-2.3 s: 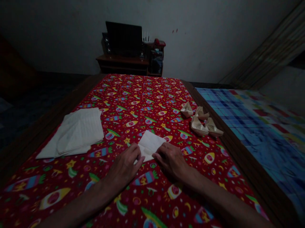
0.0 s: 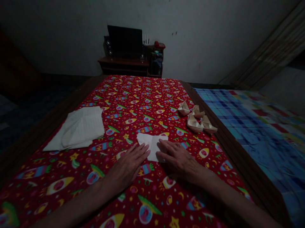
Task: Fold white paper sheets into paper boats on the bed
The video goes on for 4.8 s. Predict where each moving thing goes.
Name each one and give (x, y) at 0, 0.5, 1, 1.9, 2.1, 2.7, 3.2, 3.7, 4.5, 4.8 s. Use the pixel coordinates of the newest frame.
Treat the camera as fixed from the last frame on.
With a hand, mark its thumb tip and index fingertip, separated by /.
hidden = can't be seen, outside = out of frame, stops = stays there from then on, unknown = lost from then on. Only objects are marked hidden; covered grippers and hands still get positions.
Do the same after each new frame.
left hand: (139, 162)/(153, 153) (141, 164)/(153, 153) (142, 165)/(152, 153) (141, 167)/(152, 162) (143, 163)/(151, 155) (144, 165)/(153, 155) (146, 165)/(154, 155) (143, 174)/(155, 159) (150, 151)/(153, 150) (149, 146)/(151, 133)
right hand: (168, 163)/(158, 155) (163, 165)/(154, 157) (159, 154)/(158, 155) (153, 147)/(157, 148) (153, 146)/(157, 148) (154, 146)/(157, 148) (157, 154)/(151, 152) (162, 166)/(155, 151) (161, 147)/(162, 146) (160, 146)/(162, 140)

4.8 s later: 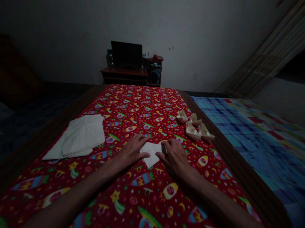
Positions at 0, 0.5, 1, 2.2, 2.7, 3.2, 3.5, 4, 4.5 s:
folded white paper sheet: (151, 154) (151, 154) (151, 155) (152, 154) (152, 153) (152, 155) (152, 144) (152, 151) (152, 151)
left hand: (148, 154)/(151, 140) (148, 153)/(147, 147) (145, 149)/(146, 146) (142, 165)/(150, 155) (145, 152)/(145, 141) (145, 148)/(142, 148) (143, 144)/(145, 145) (142, 158)/(143, 160) (142, 151)/(138, 156)
right hand: (160, 154)/(161, 148) (160, 154)/(162, 152) (162, 153)/(161, 155) (168, 169)/(160, 160) (160, 155)/(164, 148) (163, 153)/(163, 151) (164, 148)/(161, 148) (164, 159)/(163, 159) (165, 151)/(168, 158)

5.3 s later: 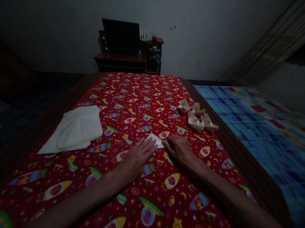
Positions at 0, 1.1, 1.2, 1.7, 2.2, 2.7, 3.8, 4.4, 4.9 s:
folded white paper sheet: (153, 142) (150, 143) (149, 143) (149, 143) (149, 142) (149, 142) (149, 142) (149, 141) (150, 135)
left hand: (147, 156)/(159, 147) (137, 155)/(142, 148) (138, 150)/(144, 145) (141, 151)/(147, 143) (144, 150)/(147, 144) (144, 149)/(147, 146) (143, 149)/(143, 149) (137, 149)/(142, 148) (146, 142)/(140, 125)
right hand: (165, 142)/(169, 146) (157, 151)/(159, 151) (155, 150)/(157, 151) (153, 151)/(156, 150) (153, 150)/(155, 149) (155, 149)/(156, 150) (157, 149)/(155, 150) (157, 149)/(154, 148) (159, 143)/(157, 143)

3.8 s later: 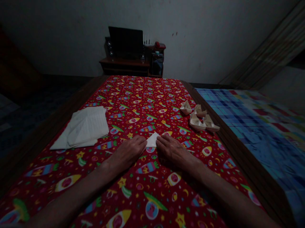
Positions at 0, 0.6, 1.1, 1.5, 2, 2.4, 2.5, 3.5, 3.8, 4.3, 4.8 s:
folded white paper sheet: (152, 141) (152, 140) (153, 135) (149, 138) (152, 144) (153, 146) (153, 146) stops
left hand: (146, 148)/(146, 147) (141, 147)/(145, 147) (149, 140)/(144, 125) (147, 144)/(148, 149) (143, 143)/(149, 137) (148, 150)/(152, 148) (147, 151)/(152, 148) (149, 152)/(153, 153) (150, 152)/(151, 153) (145, 147)/(142, 150) (145, 145)/(143, 144)
right hand: (160, 148)/(158, 149) (160, 148)/(157, 147) (161, 142)/(160, 142) (156, 145)/(155, 142) (161, 143)/(158, 140) (161, 147)/(158, 144) (161, 148)/(158, 145) (160, 149)/(157, 150) (159, 150)/(157, 150) (159, 146)/(160, 150) (160, 144)/(163, 147)

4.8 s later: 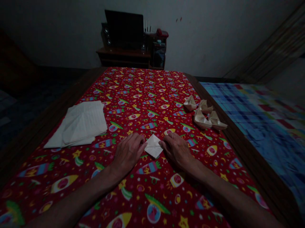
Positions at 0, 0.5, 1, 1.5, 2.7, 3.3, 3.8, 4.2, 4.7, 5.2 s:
folded white paper sheet: (153, 146) (155, 146) (155, 146) (153, 146) (158, 144) (158, 143) (158, 144) (158, 141) (157, 139) (156, 139)
left hand: (146, 143)/(144, 142) (142, 153)/(157, 144) (134, 157)/(151, 147) (142, 144)/(145, 144) (153, 149)/(159, 144) (154, 144)/(155, 145) (154, 149)/(155, 147) (155, 151)/(153, 149) (153, 144)/(152, 146) (151, 140)/(148, 144)
right hand: (162, 142)/(166, 145) (162, 142)/(163, 143) (174, 162)/(162, 147) (160, 150)/(162, 151) (164, 140)/(164, 139) (164, 155)/(158, 153) (161, 158)/(158, 153) (159, 159)/(157, 151) (162, 143)/(162, 146) (161, 139)/(165, 143)

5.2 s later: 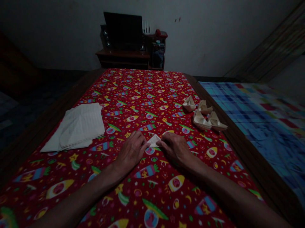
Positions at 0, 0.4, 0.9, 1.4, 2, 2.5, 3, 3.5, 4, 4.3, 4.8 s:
folded white paper sheet: (154, 141) (155, 140) (155, 140) (155, 142) (153, 143) (154, 140) (152, 144) (153, 143) (157, 153) stops
left hand: (149, 143)/(146, 147) (150, 149)/(158, 142) (153, 158)/(157, 144) (144, 154)/(149, 145) (151, 147)/(149, 144) (155, 144)/(157, 135) (156, 146)/(157, 145) (153, 145)/(156, 133) (152, 150)/(160, 144) (148, 152)/(158, 146) (152, 158)/(154, 159)
right hand: (160, 142)/(164, 145) (160, 142)/(165, 146) (165, 154)/(156, 146) (163, 154)/(160, 148) (159, 149)/(157, 147) (160, 150)/(157, 147) (160, 151)/(155, 148) (161, 149)/(159, 151) (162, 149)/(160, 148) (163, 153)/(159, 150) (164, 157)/(161, 158)

